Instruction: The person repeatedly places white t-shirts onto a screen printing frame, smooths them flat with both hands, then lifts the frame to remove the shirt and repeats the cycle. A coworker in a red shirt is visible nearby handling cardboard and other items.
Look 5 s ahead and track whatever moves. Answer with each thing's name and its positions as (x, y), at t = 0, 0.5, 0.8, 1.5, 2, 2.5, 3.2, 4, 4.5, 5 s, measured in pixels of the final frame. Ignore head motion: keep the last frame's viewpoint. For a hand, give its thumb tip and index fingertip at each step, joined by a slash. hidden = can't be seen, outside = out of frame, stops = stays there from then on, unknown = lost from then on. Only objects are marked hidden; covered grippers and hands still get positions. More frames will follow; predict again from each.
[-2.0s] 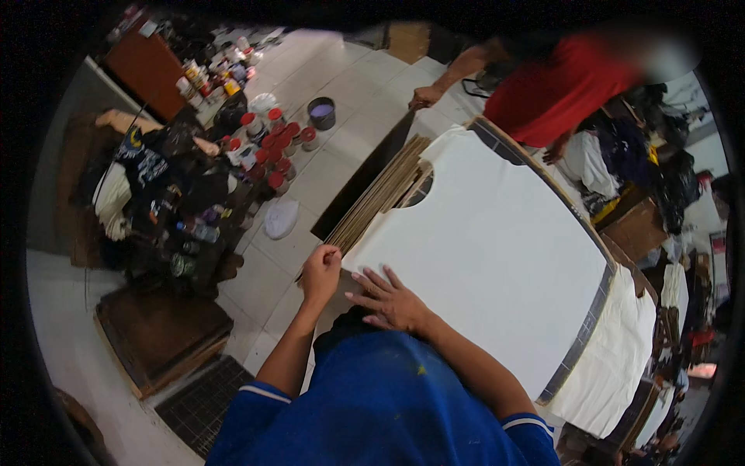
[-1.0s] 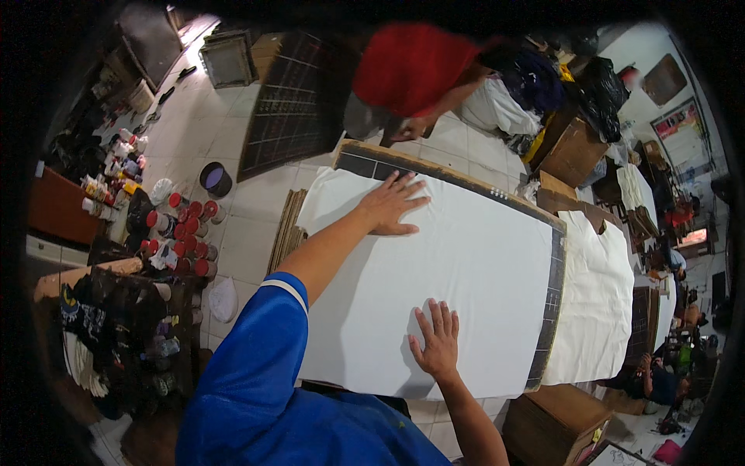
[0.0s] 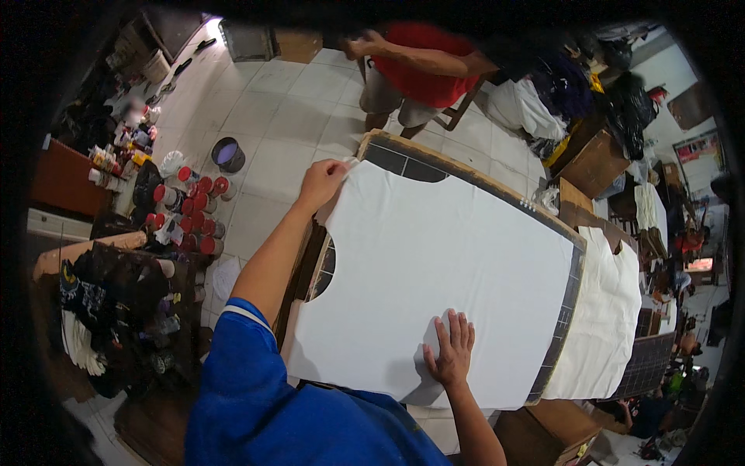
white t-shirt panel: (433, 282) (437, 279) (438, 279) (427, 265) (438, 267) (438, 267) (438, 267) hidden hidden hidden
left hand: (347, 170)/(343, 169) (352, 162)/(346, 153) (402, 216)/(399, 176) (373, 387)/(365, 355) (352, 405)/(344, 382) (325, 368)/(310, 352) (429, 394)/(415, 387) (429, 389)/(412, 384) (417, 386)/(408, 379) (418, 388)/(406, 380)
right hand: (427, 347)/(438, 319) (431, 345)/(441, 317) (432, 343)/(442, 316) (432, 333)/(442, 308) (397, 408)/(402, 388) (438, 421)/(437, 419) (521, 383)/(528, 383) (539, 380)/(535, 380) (540, 376)/(538, 376) (580, 371)/(575, 369)

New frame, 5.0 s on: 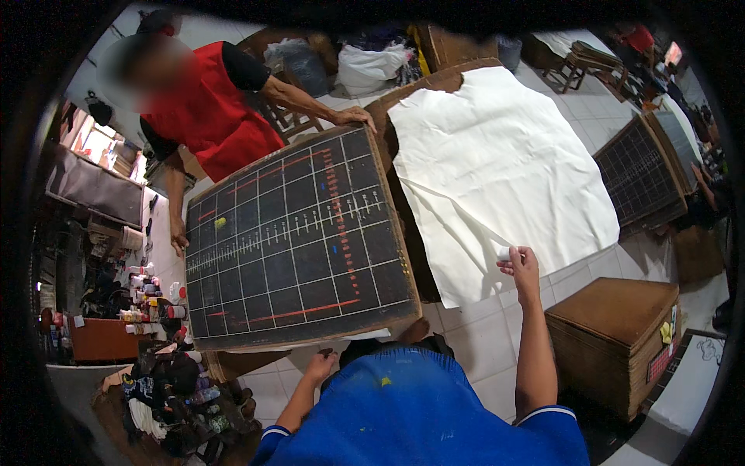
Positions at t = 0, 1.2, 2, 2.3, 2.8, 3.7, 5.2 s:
white t-shirt panel: (498, 181) (457, 159) (445, 307) (432, 310) (284, 239) (266, 242) (213, 140)
left hand: (336, 355)/(333, 353) (419, 234)/(438, 230) (372, 240)/(413, 232) (339, 357)/(374, 297) (98, 308)/(96, 279) (155, 340)/(155, 300) (102, 235)/(105, 226)
right hand: (510, 246)/(509, 249) (390, 299)/(390, 295) (513, 423)/(500, 430) (439, 392)/(433, 390) (493, 323)/(502, 272) (372, 68)/(390, 43) (304, 34)/(306, 36)

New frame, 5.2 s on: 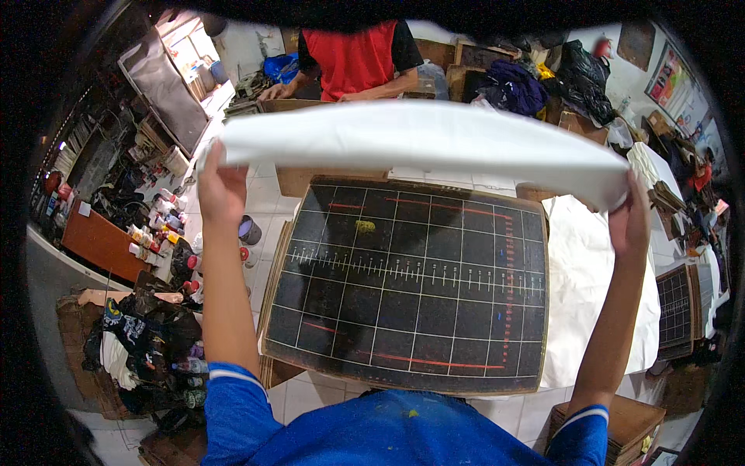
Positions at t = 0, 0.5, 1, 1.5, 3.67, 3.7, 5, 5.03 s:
white t-shirt panel: (425, 137) (412, 247) (413, 258) (411, 263) (409, 297) stops
left hand: (215, 144)/(223, 134) (300, 274)/(307, 269) (308, 297)/(307, 298) (304, 306)/(310, 310) (290, 358)/(300, 358) (289, 359)/(300, 359) (299, 359)/(310, 360) (299, 359)/(310, 360)
right hand: (633, 170)/(621, 161) (525, 295)/(520, 303) (513, 333)/(511, 344) (514, 331)/(517, 340) (510, 376)/(512, 385) (509, 377)/(511, 386) (514, 373)/(516, 383) (514, 373)/(516, 383)

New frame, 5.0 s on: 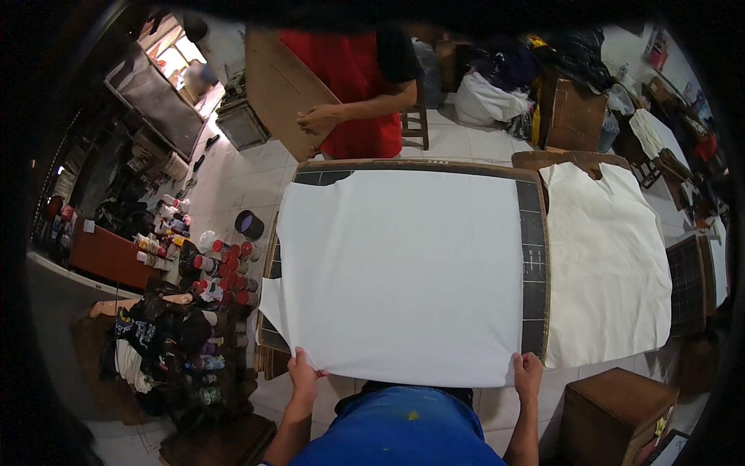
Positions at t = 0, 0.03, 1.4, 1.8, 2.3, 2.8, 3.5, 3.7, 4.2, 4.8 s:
white t-shirt panel: (402, 277) (401, 277) (411, 274) (412, 272) (411, 267) (412, 265) (416, 261) (415, 260) (414, 254) (405, 247)
left hand: (296, 347)/(308, 347) (297, 347)/(309, 348) (317, 359)/(318, 363) (324, 369)/(320, 376) (413, 353)/(414, 321) (428, 339)/(422, 301) (429, 347)/(421, 310) (432, 347)/(424, 311) (435, 348)/(426, 316) (439, 344)/(430, 312)
right hand: (516, 354)/(519, 365) (516, 354)/(519, 365) (504, 373)/(504, 383) (513, 376)/(515, 382) (462, 324)/(475, 296) (442, 281)/(451, 254) (441, 224)/(444, 199) (478, 208)/(481, 186) (441, 240)/(426, 217) (361, 213)/(352, 192)

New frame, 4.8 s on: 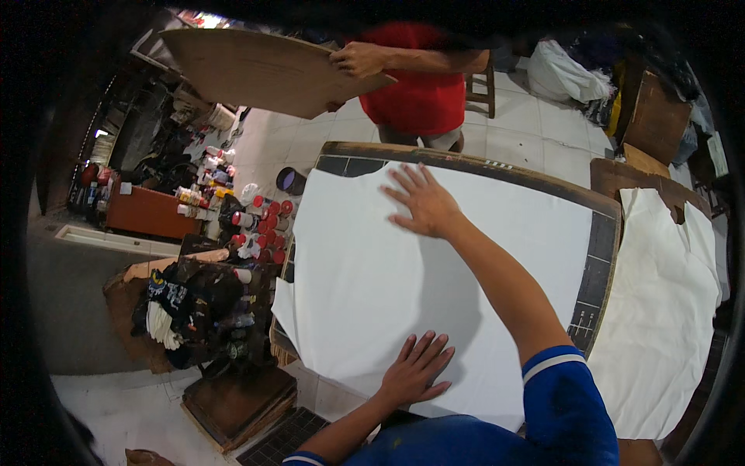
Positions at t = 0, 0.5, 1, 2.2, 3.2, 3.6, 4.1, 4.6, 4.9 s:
white t-shirt panel: (431, 285) (405, 303) (349, 319) (283, 353) outside outside outside hidden hidden
white t-shirt panel: (654, 312) (654, 312) (654, 312) (654, 312) (654, 312) (654, 312) (654, 312) (636, 317) (641, 320)
left hand: (449, 383)/(450, 348) (333, 331)/(318, 315) (292, 300)/(292, 299) (275, 325)/(271, 316) (405, 420)/(412, 409) (454, 454)/(469, 443) (529, 444)/(537, 429) (541, 445)/(544, 429) (549, 447)/(555, 428)
right hand: (392, 216)/(384, 186) (391, 345)/(383, 314) (352, 337)/(350, 308) (369, 373)/(364, 344) (489, 429)/(494, 422) (574, 432)/(571, 429) (669, 406)/(671, 404) (698, 360)/(699, 359) (708, 357)/(708, 357)

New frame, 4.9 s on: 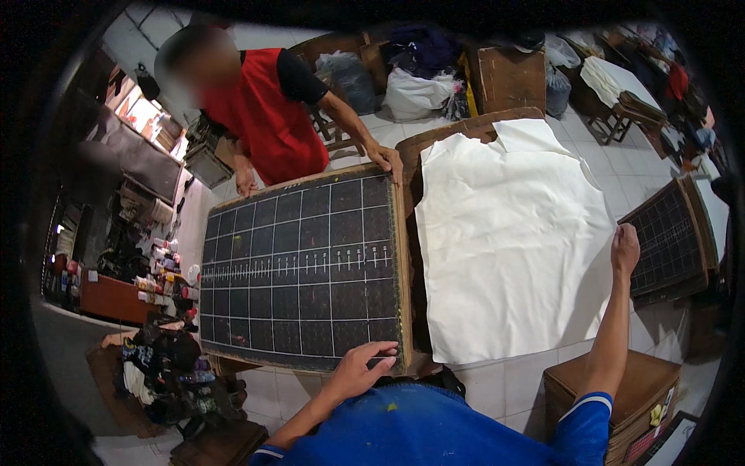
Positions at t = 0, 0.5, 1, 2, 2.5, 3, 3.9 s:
white t-shirt panel: (512, 245) (516, 241) (459, 247) (349, 308) (313, 329) (262, 271) (247, 233)
left hand: (393, 361)/(395, 344) (372, 374)/(373, 355) (332, 371)/(338, 353) (317, 267)/(335, 261) (142, 283)/(147, 272) (136, 260)/(142, 257) (146, 281)/(151, 273)
right hand: (619, 228)/(621, 229) (622, 277)/(624, 273) (523, 190)/(513, 185) outside/(369, 463) (575, 448)/(578, 443) (487, 207)/(487, 158) (375, 266)/(379, 249)

